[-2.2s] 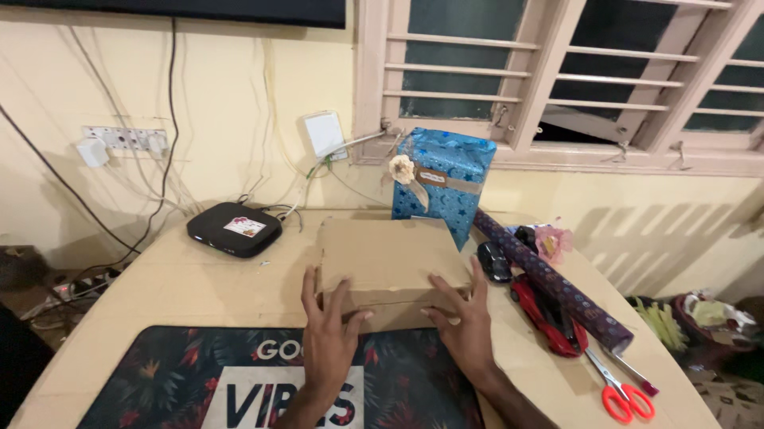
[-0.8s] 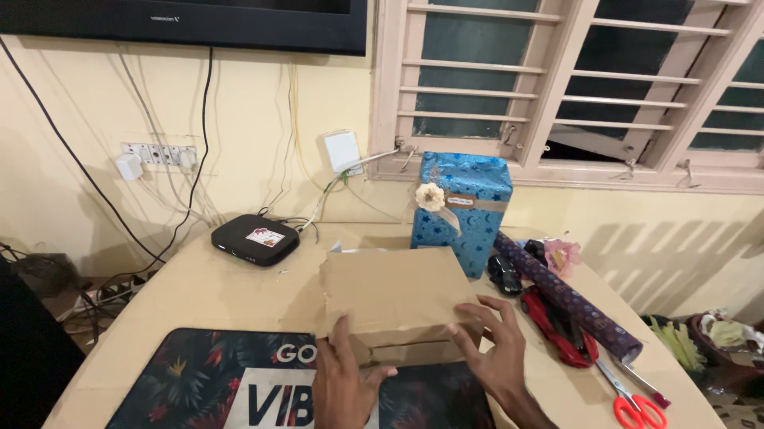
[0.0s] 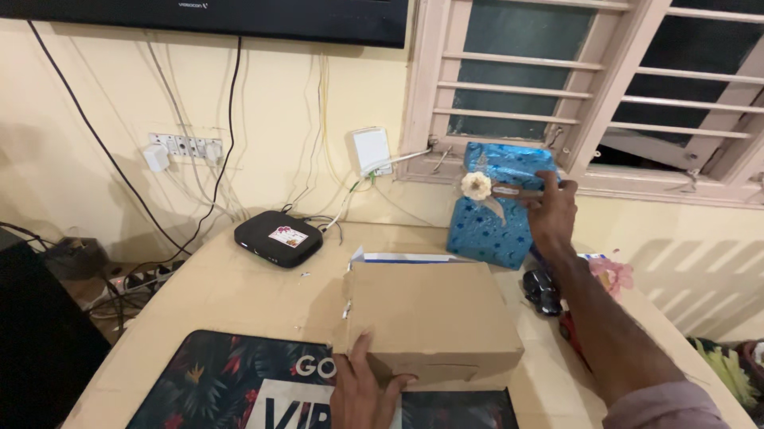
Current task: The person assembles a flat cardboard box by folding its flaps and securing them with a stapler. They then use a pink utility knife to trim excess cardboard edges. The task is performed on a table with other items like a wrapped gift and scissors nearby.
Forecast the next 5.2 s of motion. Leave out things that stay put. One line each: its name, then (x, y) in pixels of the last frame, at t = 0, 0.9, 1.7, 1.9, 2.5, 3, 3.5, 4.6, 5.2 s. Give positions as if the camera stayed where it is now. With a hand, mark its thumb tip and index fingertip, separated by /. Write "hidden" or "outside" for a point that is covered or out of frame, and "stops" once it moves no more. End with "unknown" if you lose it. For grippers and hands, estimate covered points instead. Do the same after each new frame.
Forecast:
brown cardboard box: (430, 319) (395, 309) (433, 318) (435, 318) (433, 321) (435, 324) (436, 322) stops
left hand: (412, 381)/(363, 325) (381, 371)/(334, 327) (407, 377)/(344, 324) (407, 379)/(357, 324) (404, 378)/(356, 321) (406, 380)/(360, 334) (405, 364)/(355, 325) (391, 373)/(385, 327) (386, 381)/(395, 324)
right hand: (534, 204)/(541, 173) (530, 234)/(553, 214) (519, 323)/(512, 309) (519, 322)/(514, 310) (518, 324)/(515, 312) (518, 325)/(514, 300) (521, 325)/(514, 303) (505, 339)/(506, 310) (469, 354)/(514, 310)

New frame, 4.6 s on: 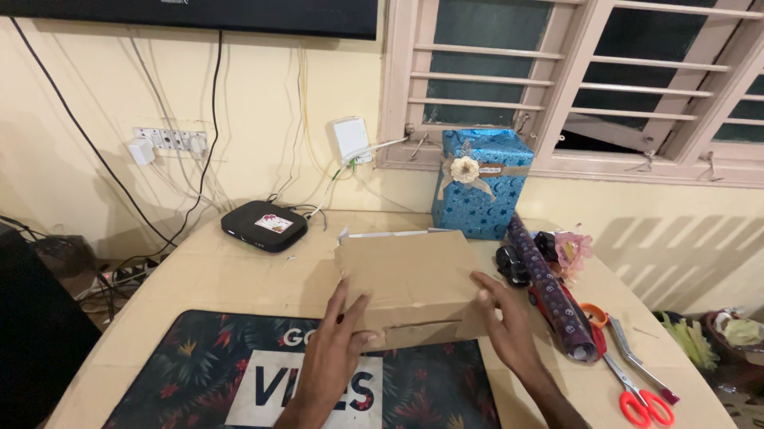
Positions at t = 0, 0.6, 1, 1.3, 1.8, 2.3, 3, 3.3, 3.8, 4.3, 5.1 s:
brown cardboard box: (409, 286) (409, 286) (411, 283) (414, 283) (412, 290) (413, 290) (411, 292) (409, 293) (405, 291) (389, 286) (391, 285)
pink and silver stapler: (640, 361) (640, 361) (640, 361) (640, 361) (640, 361) (640, 361) (623, 331) (677, 298) (492, 326) (468, 329) (477, 341)
left hand: (371, 334)/(365, 293) (368, 344)/(374, 291) (391, 329)/(378, 290) (394, 320)/(379, 291) (395, 323)/(380, 295) (393, 323)/(378, 294) (392, 324)/(375, 294) (392, 327)/(373, 293) (386, 326)/(362, 293) (368, 318)/(342, 286) (369, 313)/(337, 281)
right hand: (475, 300)/(477, 275) (444, 316)/(484, 274) (441, 323)/(500, 273) (444, 330)/(510, 279) (466, 366)/(493, 317) (497, 354)/(498, 345) (621, 337)/(631, 325) (675, 312)/(682, 299) (494, 330)/(496, 309) (463, 340)/(466, 321) (474, 351)/(468, 308)

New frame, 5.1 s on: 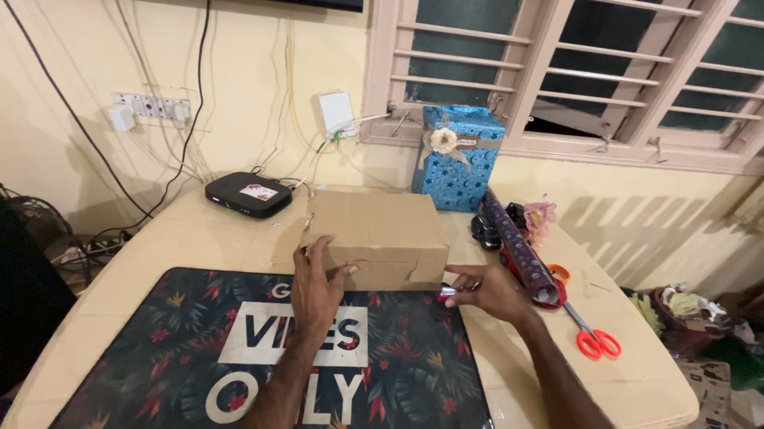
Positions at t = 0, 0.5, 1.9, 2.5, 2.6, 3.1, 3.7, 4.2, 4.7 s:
pink and silver stapler: (452, 292) (444, 280) (441, 284) (430, 278) (428, 279) (428, 272) (420, 284) (416, 288) (414, 287)
left hand: (355, 266)/(325, 235) (354, 267)/(326, 236) (350, 269)/(326, 235) (352, 269)/(328, 236) (352, 269)/(328, 236) (349, 266)/(330, 235) (335, 263)/(297, 222) (387, 284)/(368, 234) (382, 272)/(391, 237)
right hand: (449, 302)/(444, 266) (441, 288)/(441, 264) (435, 293)/(441, 273) (429, 285)/(444, 255) (427, 285)/(441, 250) (424, 279)/(433, 248) (414, 291)/(424, 267) (407, 294)/(426, 264) (406, 294)/(429, 258)

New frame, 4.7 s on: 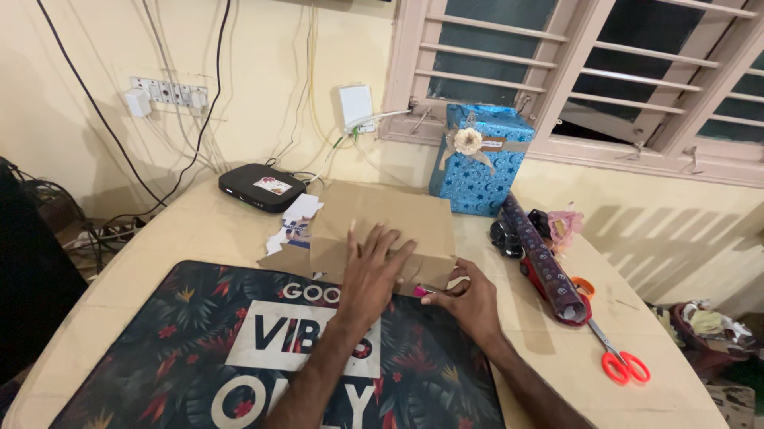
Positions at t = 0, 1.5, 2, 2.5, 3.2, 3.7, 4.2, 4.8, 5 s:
brown cardboard box: (382, 236) (381, 242) (379, 237) (382, 236) (396, 232) (418, 234) (427, 230) stops
pink and silver stapler: (432, 292) (427, 287) (430, 298) (463, 293) (483, 255) (473, 255) (434, 276) (440, 283) (441, 282)
left hand: (400, 275)/(413, 240) (402, 268)/(412, 238) (399, 269)/(411, 233) (392, 257)/(389, 216) (313, 266)/(325, 251) (360, 268)/(350, 245) (357, 277)/(356, 251) (403, 287)/(402, 275) (402, 279)/(399, 274)
right hand: (424, 299)/(449, 262) (417, 288)/(441, 271) (427, 307)/(442, 267) (460, 303)/(457, 293) (458, 261)/(471, 256) (457, 258)/(463, 249) (423, 278)/(424, 260) (431, 290)/(429, 276) (433, 289)/(430, 275)

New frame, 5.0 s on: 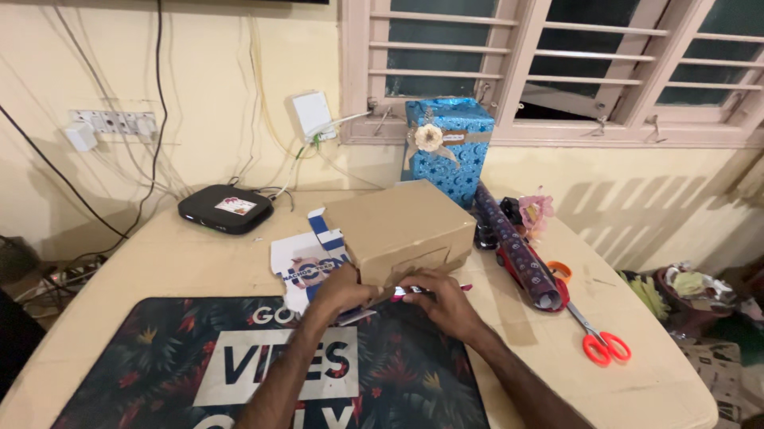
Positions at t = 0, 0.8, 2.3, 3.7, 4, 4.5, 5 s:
pink and silver stapler: (414, 291) (408, 286) (416, 305) (410, 291) (409, 271) (395, 263) (400, 265)
left hand: (377, 291)/(375, 286) (380, 294)/(374, 289) (378, 296)/(378, 288) (382, 299)/(379, 290) (346, 359)/(354, 305) (328, 298)/(337, 278) (357, 284)/(347, 260)
right hand: (407, 299)/(402, 285) (403, 292)/(401, 278) (416, 312)/(415, 296) (406, 295)/(404, 281) (410, 276)/(403, 264) (376, 270)/(382, 243) (377, 268)/(382, 241)

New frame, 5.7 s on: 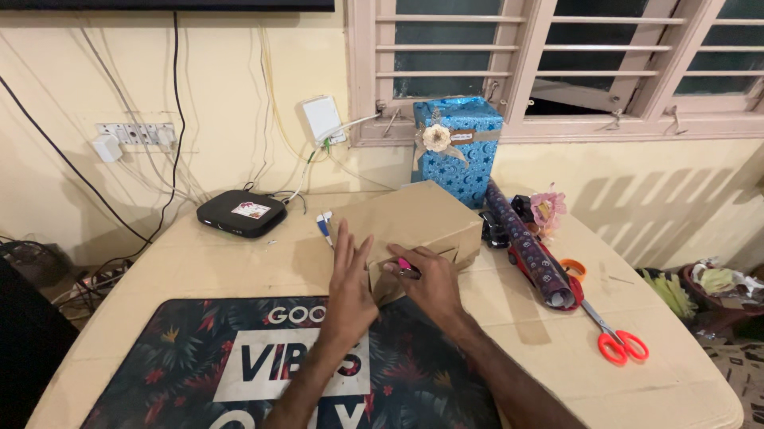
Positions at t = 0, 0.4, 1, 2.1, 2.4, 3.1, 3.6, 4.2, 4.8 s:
pink and silver stapler: (408, 267) (409, 267) (410, 268) (406, 265) (404, 271) (398, 272) (388, 269) (387, 260) (424, 297)
left hand: (362, 284)/(370, 235) (357, 279)/(346, 242) (365, 276)/(359, 258) (371, 287)/(353, 265) (370, 287)/(363, 275) (365, 281)/(361, 262) (362, 279)/(364, 263) (364, 281)/(367, 263) (394, 274)/(389, 267)
right hand: (389, 267)/(391, 244) (388, 267)/(391, 244) (386, 268)/(390, 244) (384, 268)/(387, 244) (382, 275)/(387, 242) (388, 287)/(383, 259) (384, 282)/(380, 270) (383, 276)/(373, 258) (425, 278)/(420, 281)

